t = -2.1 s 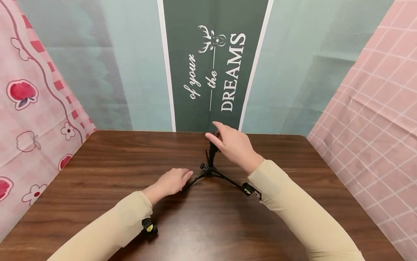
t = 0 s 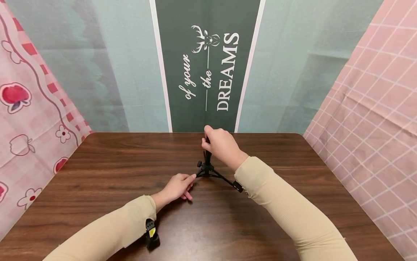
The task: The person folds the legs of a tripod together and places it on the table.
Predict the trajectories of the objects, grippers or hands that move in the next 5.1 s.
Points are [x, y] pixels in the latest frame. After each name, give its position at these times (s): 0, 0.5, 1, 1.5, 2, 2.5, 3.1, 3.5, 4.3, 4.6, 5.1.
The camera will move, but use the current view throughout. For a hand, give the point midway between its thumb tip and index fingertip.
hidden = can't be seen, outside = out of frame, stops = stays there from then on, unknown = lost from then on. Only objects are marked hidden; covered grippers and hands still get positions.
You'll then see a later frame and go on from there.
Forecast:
left hand: [197, 183] [197, 183] [197, 182] [197, 184] [198, 182] [200, 181] [200, 180] [204, 179] [201, 174] stops

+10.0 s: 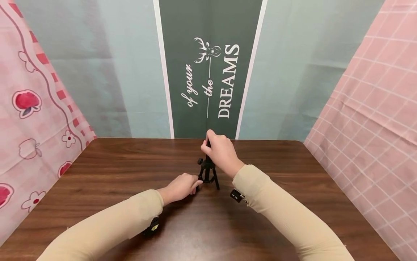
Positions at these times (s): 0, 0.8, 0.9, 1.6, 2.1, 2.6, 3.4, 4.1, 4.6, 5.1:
black tripod: [208, 163] [207, 163] [208, 163] [208, 163] [209, 163] [209, 163] [209, 163] [207, 163] [206, 159] [203, 156]
left hand: [202, 188] [206, 181] [208, 178] [208, 174] [208, 174] [209, 175] [204, 187] [203, 186] [198, 178] [190, 173]
right hand: [211, 144] [210, 144] [209, 143] [212, 143] [220, 175] [219, 183] [226, 147] [215, 146] [216, 143] [219, 141]

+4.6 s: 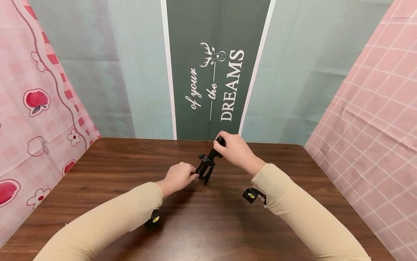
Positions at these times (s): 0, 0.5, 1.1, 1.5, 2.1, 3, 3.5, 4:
left hand: [200, 179] [193, 174] [190, 171] [186, 169] [184, 165] [187, 160] stops
right hand: [219, 144] [222, 143] [227, 146] [227, 150] [229, 152] [231, 156] [232, 157] [232, 160]

